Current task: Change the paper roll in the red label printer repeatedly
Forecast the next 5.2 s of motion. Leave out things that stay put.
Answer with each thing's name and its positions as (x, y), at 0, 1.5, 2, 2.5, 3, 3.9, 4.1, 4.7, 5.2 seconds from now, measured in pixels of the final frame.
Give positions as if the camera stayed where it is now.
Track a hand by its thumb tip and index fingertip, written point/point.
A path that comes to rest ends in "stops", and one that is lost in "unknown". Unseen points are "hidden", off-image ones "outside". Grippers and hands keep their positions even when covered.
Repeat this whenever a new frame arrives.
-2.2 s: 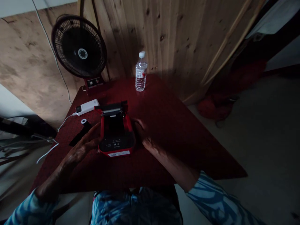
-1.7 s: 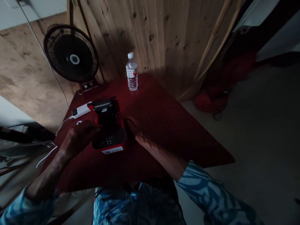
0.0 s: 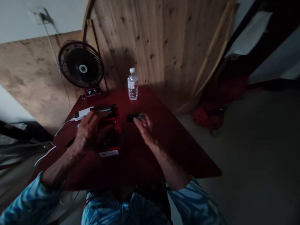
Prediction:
black paper roll with white end: (134, 117) (144, 119) stops
right hand: (136, 117)/(138, 117) (149, 123)/(149, 122) (136, 130)/(134, 132) (135, 130)/(133, 132) (136, 130)/(133, 132) (133, 130)/(129, 131) (133, 130)/(129, 131) (130, 127)/(128, 128) (119, 107)/(116, 110)

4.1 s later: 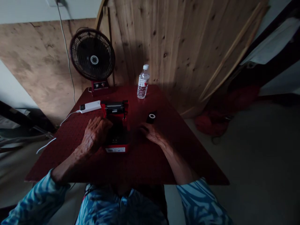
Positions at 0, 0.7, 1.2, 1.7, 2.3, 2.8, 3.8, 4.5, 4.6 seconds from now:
left hand: (108, 124)/(110, 127) (106, 146)/(113, 147) (105, 149)/(115, 146) (104, 114)/(107, 116) (108, 109)/(109, 111) (108, 149)/(117, 144) (100, 139)/(106, 130) (104, 135)/(105, 120) (104, 135)/(106, 120)
right hand: (140, 129)/(135, 129) (138, 125)/(135, 126) (130, 104)/(125, 106) (133, 105)/(127, 104) (131, 112)/(127, 111) (136, 107)/(129, 104) (133, 126)/(127, 130) (135, 126)/(130, 124) (134, 126)/(130, 124)

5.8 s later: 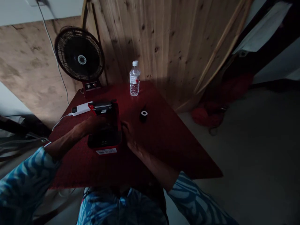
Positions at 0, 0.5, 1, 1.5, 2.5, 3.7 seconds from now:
black paper roll with white end: hidden (108, 126) (73, 120) (78, 125) (86, 119) (83, 119)
left hand: (106, 126)/(110, 129) (105, 129)/(112, 123) (75, 124)/(75, 118) (77, 127)/(83, 127) (87, 118)/(89, 115) (92, 140)/(97, 137)
right hand: (123, 125)/(119, 122) (123, 126)/(119, 121) (123, 127)/(120, 122) (122, 125)/(120, 122) (122, 126)/(119, 122) (140, 116)/(140, 109)

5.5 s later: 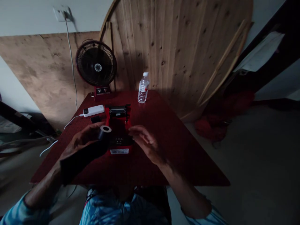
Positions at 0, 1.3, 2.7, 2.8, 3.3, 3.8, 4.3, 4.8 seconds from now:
left hand: (102, 134)/(106, 125) (117, 129)/(122, 131) (102, 128)/(103, 115) (102, 124)/(103, 111) (115, 142)/(116, 138) (113, 141)/(116, 140) (103, 135)/(110, 131) (101, 131)/(103, 126)
right hand: (133, 135)/(129, 130) (143, 132)/(138, 131) (136, 107)/(128, 109) (136, 109)/(128, 110) (137, 113)/(129, 112) (138, 123)/(130, 124) (138, 128)/(130, 129) (141, 131)/(135, 124)

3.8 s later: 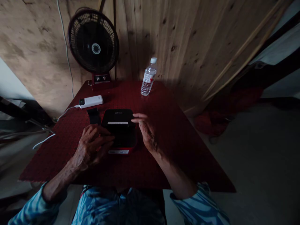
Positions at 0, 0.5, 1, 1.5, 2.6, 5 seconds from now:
left hand: (110, 141)/(114, 140) (99, 133)/(107, 128) (96, 129)/(99, 122) (104, 132)/(103, 116) (115, 120)/(120, 123) (88, 115)/(87, 112)
right hand: (141, 121)/(131, 122) (140, 127)/(131, 127) (143, 130)/(137, 121) (140, 129)/(133, 125) unknown

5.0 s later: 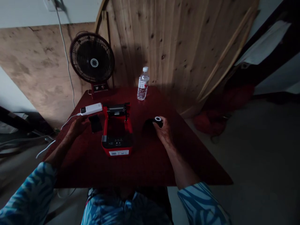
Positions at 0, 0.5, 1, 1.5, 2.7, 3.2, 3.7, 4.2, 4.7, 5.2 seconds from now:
black paper roll with white end: (95, 121) (96, 120) (102, 126) (122, 144) (114, 169) (106, 177) (80, 155) (123, 127) hidden hidden
right hand: (154, 122)/(157, 118) (151, 122)/(157, 116) (166, 115)/(166, 112) (128, 149)/(126, 144) (129, 180)/(121, 180) (122, 180)/(115, 185) (138, 168)/(129, 158) (161, 131)/(155, 128) (154, 134)/(150, 132) (150, 139)/(144, 136)

